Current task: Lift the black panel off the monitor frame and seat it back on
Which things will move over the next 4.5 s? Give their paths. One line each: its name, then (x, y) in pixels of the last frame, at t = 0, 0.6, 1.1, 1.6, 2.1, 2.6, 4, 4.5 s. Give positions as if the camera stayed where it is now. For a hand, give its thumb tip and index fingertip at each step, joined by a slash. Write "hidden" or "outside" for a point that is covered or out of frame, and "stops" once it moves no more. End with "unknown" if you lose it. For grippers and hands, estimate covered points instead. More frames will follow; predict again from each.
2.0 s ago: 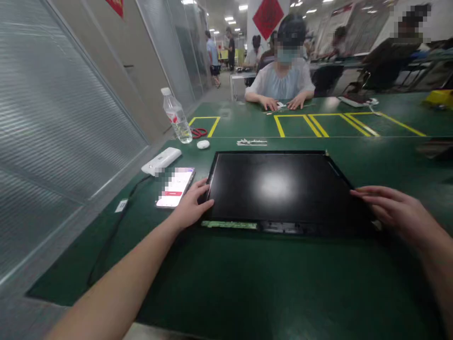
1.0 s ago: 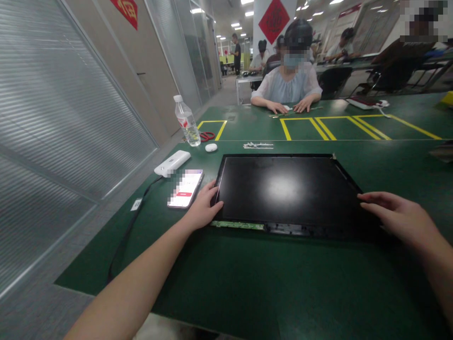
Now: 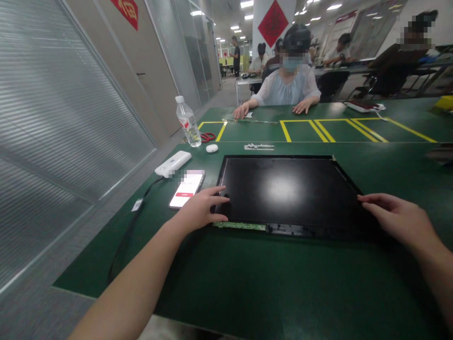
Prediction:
left hand: (226, 220)/(230, 202) (224, 218)/(233, 209) (224, 217)/(234, 204) (219, 199)/(218, 184) (216, 200)/(221, 192) (217, 192)/(220, 183) (217, 195)/(213, 179) (217, 200)/(214, 180)
right hand: (363, 203)/(361, 202) (364, 201)/(362, 202) (364, 202)/(362, 202) (365, 195)/(365, 191) (354, 204)/(351, 197) (350, 203)/(346, 196) (351, 201)/(342, 192) (352, 203)/(342, 193)

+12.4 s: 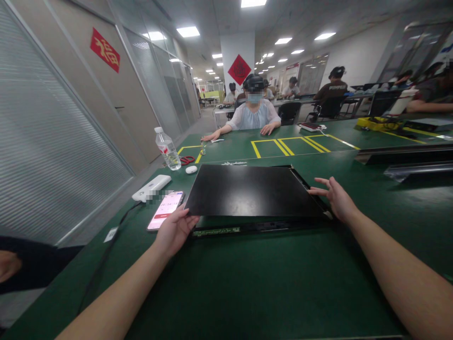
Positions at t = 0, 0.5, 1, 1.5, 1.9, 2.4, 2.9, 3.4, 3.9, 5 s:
left hand: (192, 212)/(193, 197) (196, 214)/(198, 197) (195, 214)/(194, 203) (197, 215)/(199, 197) (198, 214)/(200, 201) (198, 214)/(200, 196) (200, 212)/(198, 195) (197, 206)/(199, 196) (199, 203)/(199, 198) (203, 215)/(203, 203)
right hand: (329, 175)/(312, 179) (327, 177)/(314, 181) (327, 178)/(317, 184) (325, 178)/(318, 184) (323, 180)/(316, 185) (318, 182)/(312, 186) (315, 184)/(310, 188) unknown

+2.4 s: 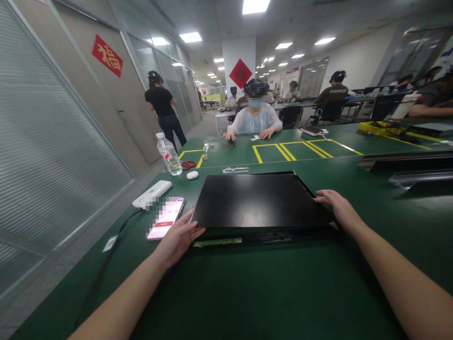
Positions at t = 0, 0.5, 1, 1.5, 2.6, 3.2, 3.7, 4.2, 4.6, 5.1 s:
left hand: (199, 224)/(201, 204) (201, 222)/(199, 203) (198, 215)/(200, 203) (200, 212)/(200, 206) (204, 224)/(204, 211) (203, 222)/(204, 210) (202, 220)/(202, 209) (203, 220)/(202, 209) (204, 225)/(204, 212) (208, 231)/(205, 212)

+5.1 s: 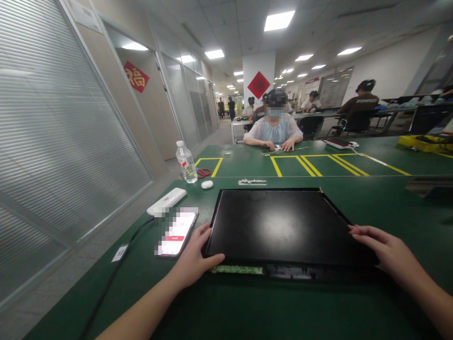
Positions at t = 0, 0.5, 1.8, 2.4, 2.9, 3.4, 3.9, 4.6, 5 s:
left hand: (222, 254)/(219, 229) (221, 255)/(219, 229) (222, 257)/(220, 231) (219, 254)/(217, 233) (214, 248)/(215, 230) (209, 243)/(211, 231) (209, 242)/(217, 232) (211, 237)/(211, 222) (210, 236)/(208, 221)

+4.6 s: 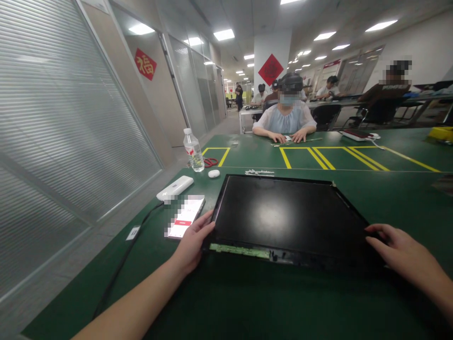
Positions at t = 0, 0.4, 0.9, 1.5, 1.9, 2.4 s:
left hand: (218, 224)/(217, 209) (217, 222)/(215, 208) (215, 220)/(211, 207) (224, 225)/(220, 213) (221, 224)/(225, 212) (215, 229)/(227, 211)
right hand: (367, 234)/(367, 234) (366, 233)/(367, 234) (366, 233)/(366, 233) (367, 232)/(364, 232) (367, 232)/(361, 228) (366, 232)/(360, 227)

